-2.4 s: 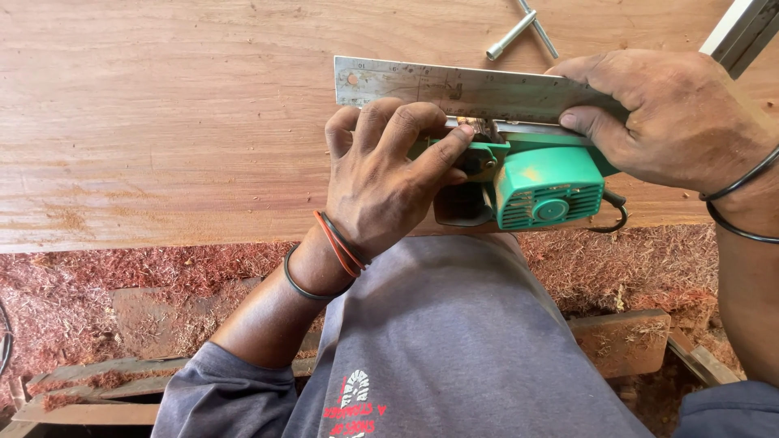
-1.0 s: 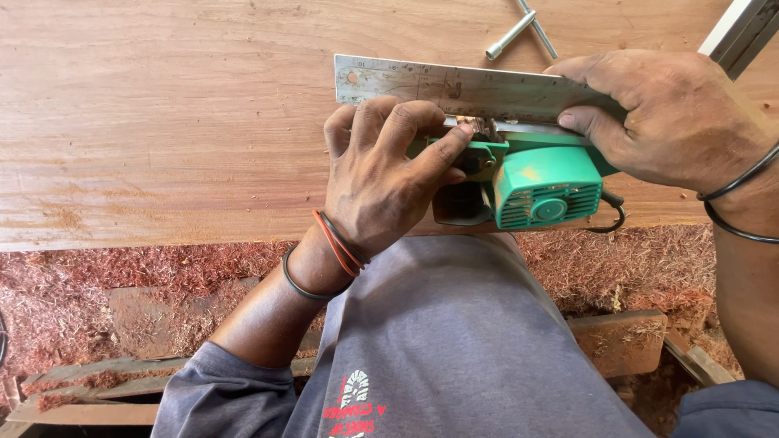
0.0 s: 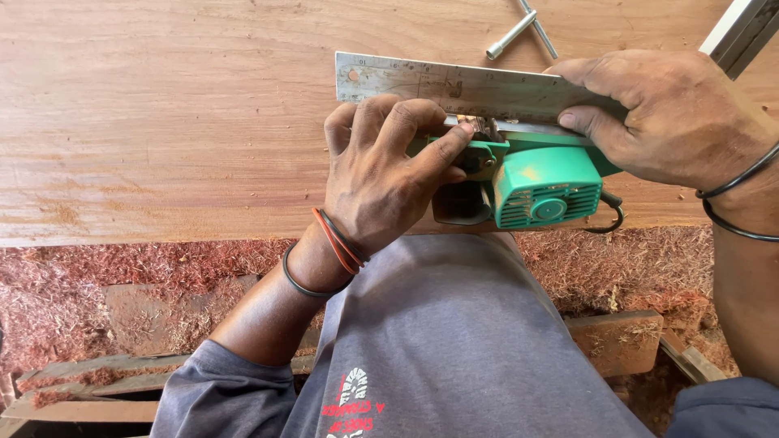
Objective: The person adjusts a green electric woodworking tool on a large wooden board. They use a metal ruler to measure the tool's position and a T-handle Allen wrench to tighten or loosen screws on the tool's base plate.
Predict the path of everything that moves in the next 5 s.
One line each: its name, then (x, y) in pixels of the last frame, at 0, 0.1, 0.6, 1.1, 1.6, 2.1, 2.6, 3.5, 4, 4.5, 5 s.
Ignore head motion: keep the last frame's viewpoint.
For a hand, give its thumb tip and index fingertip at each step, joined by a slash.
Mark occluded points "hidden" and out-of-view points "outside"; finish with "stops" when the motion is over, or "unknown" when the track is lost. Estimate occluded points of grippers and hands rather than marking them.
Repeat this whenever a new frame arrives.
green electric planer: (511, 168) (511, 169) (510, 169) (513, 168) (516, 147) (515, 118) (509, 115) (505, 112) stops
metal try square ruler with level: (529, 95) (529, 96) (529, 96) (530, 94) outside outside stops
T-handle socket wrench: (526, 23) (526, 23) (526, 23) (526, 23) (526, 23) (520, 10) (535, 54) (519, 98) (512, 84) stops
left hand: (462, 172)/(473, 127) (462, 171)/(472, 126) (463, 174)/(472, 127) (458, 177)/(469, 128) (458, 187)/(462, 146) (448, 165)/(484, 116) (458, 161)/(468, 125) (455, 155)/(467, 126) (453, 154)/(470, 123) (452, 152)/(466, 125) (449, 158)/(462, 133)
right hand: (566, 120)/(547, 70) (566, 119)/(547, 70) (569, 120)/(547, 73) (558, 122)/(546, 75) outside (514, 21)/(534, 15) (561, 98)/(536, 77) (558, 135)/(527, 131) (518, 127)/(507, 111) (538, 121)/(516, 90) (538, 125)/(514, 96)

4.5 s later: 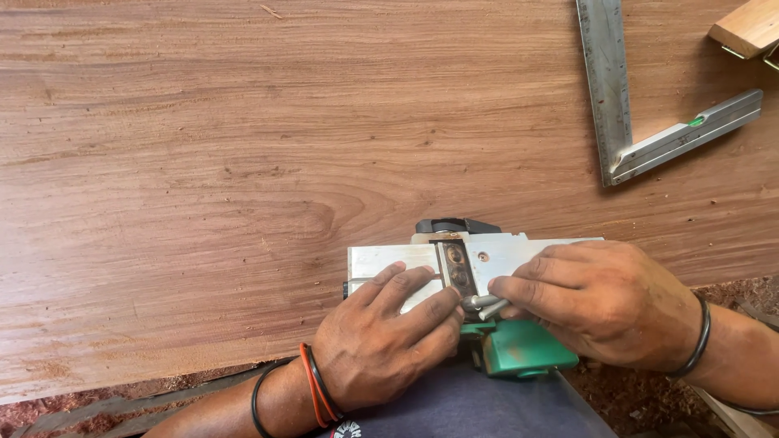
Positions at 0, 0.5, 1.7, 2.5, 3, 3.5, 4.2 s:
T-handle socket wrench: (497, 302) (497, 291) (503, 263) (479, 247) (482, 244) (482, 246) (490, 276)
right hand: (520, 317)/(501, 285) (520, 309)/(499, 283) (537, 276)/(520, 253) (505, 253)/(485, 240) (511, 246)/(483, 238) (515, 248)/(487, 236) (514, 275)/(496, 260)

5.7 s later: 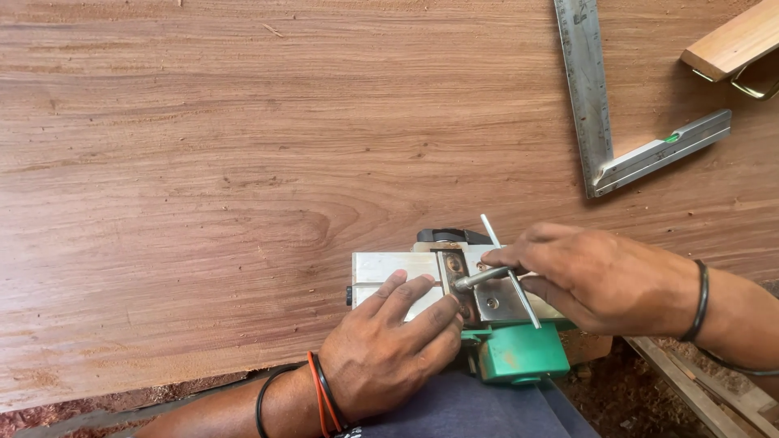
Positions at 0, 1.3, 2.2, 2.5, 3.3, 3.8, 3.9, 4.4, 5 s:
green electric planer: (487, 307) (489, 302) (490, 300) (489, 300) (488, 309) (495, 342) (490, 337) (489, 325) (493, 323)
T-handle socket wrench: (500, 271) (478, 278) (480, 275) (480, 275) (479, 194) (517, 140) stops
left hand: (444, 353)/(455, 322) (446, 347)/(459, 317) (443, 343)/(456, 318) (443, 343)/(456, 317) (442, 356)/(454, 321) (442, 369)/(474, 334) (441, 366)/(464, 333) (439, 359)/(468, 315) (445, 359)/(449, 319)
right hand: (528, 292)/(499, 260) (493, 275)/(475, 260) (485, 263)/(481, 251) (489, 265)/(485, 255) (511, 239)/(492, 220) (547, 151)/(536, 135) (555, 171)/(549, 151) (576, 256)/(588, 215) (577, 233)/(591, 197)

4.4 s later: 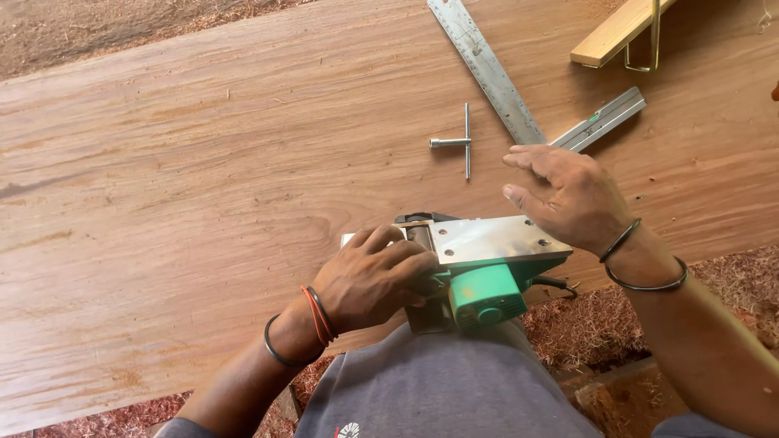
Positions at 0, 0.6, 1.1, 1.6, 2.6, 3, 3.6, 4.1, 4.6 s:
green electric planer: (456, 266) (460, 264) (465, 258) (470, 259) (463, 251) (455, 239) (446, 226) (444, 222) (442, 220)
metal try square ruler with level: (506, 102) (506, 102) (520, 103) (522, 99) (501, 81) stops
T-handle socket wrench: (461, 141) (461, 141) (461, 141) (461, 141) (461, 141) (473, 133) (463, 200) (462, 201) (459, 205)
left hand: (421, 305)/(434, 259) (424, 303)/(420, 265) (426, 297)/(421, 259) (431, 295)/(448, 259) (427, 286)/(436, 251) (422, 283)/(430, 246) (418, 267)/(425, 239) (411, 259)/(421, 238) (410, 257)/(420, 236)
right hand: (508, 191)/(508, 158) (517, 183)/(523, 155) (530, 127)/(559, 94) (522, 130)/(545, 101) (475, 140)/(480, 115) (465, 134)/(473, 135) (437, 199)/(455, 208) (428, 203)/(451, 214) (431, 208)/(446, 208)

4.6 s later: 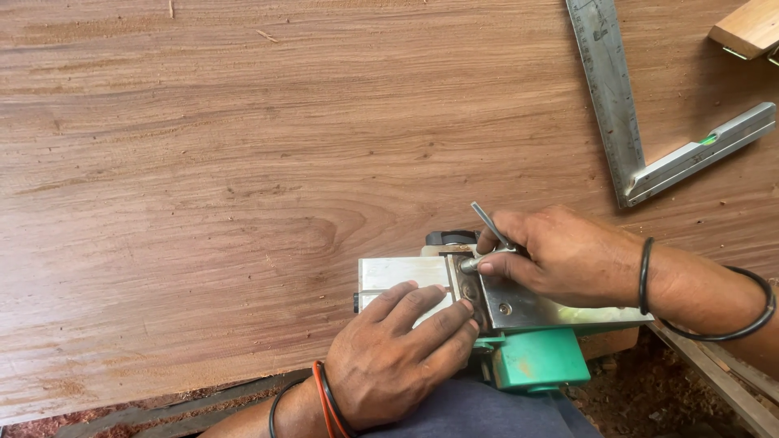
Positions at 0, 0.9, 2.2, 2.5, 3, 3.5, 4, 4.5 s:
T-handle socket wrench: (500, 249) (502, 251) (508, 274) (508, 273) (503, 268) (510, 270) (514, 293) (519, 289)
right hand: (475, 267)/(486, 255) (482, 264)/(502, 270) (494, 287)/(501, 285) (495, 288)/(497, 279) (499, 282)/(506, 276) (529, 281)/(524, 267) (517, 312)/(509, 288) (510, 302)/(518, 301)

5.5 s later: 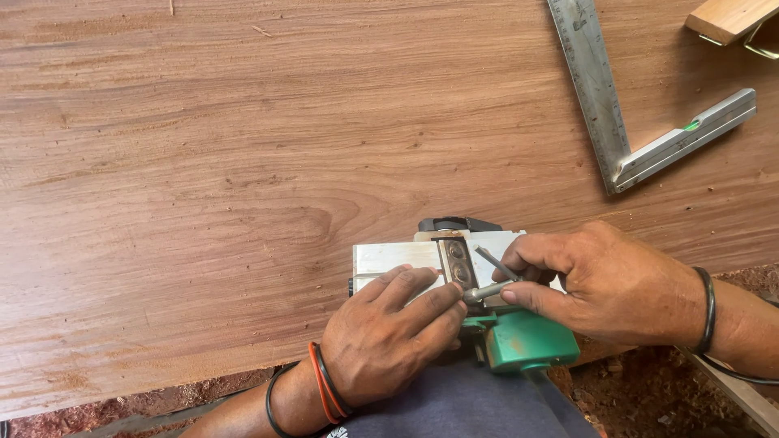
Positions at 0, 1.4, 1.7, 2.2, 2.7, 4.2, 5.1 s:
T-handle socket wrench: (505, 283) (508, 279) (504, 281) (509, 285) (507, 286) (483, 237) (484, 240)
right hand: (505, 302)/(499, 280) (494, 291)/(493, 250) (503, 300)/(484, 245) (530, 303)/(485, 267) (544, 306)/(501, 281) (506, 250)/(492, 237) (497, 247)/(482, 227)

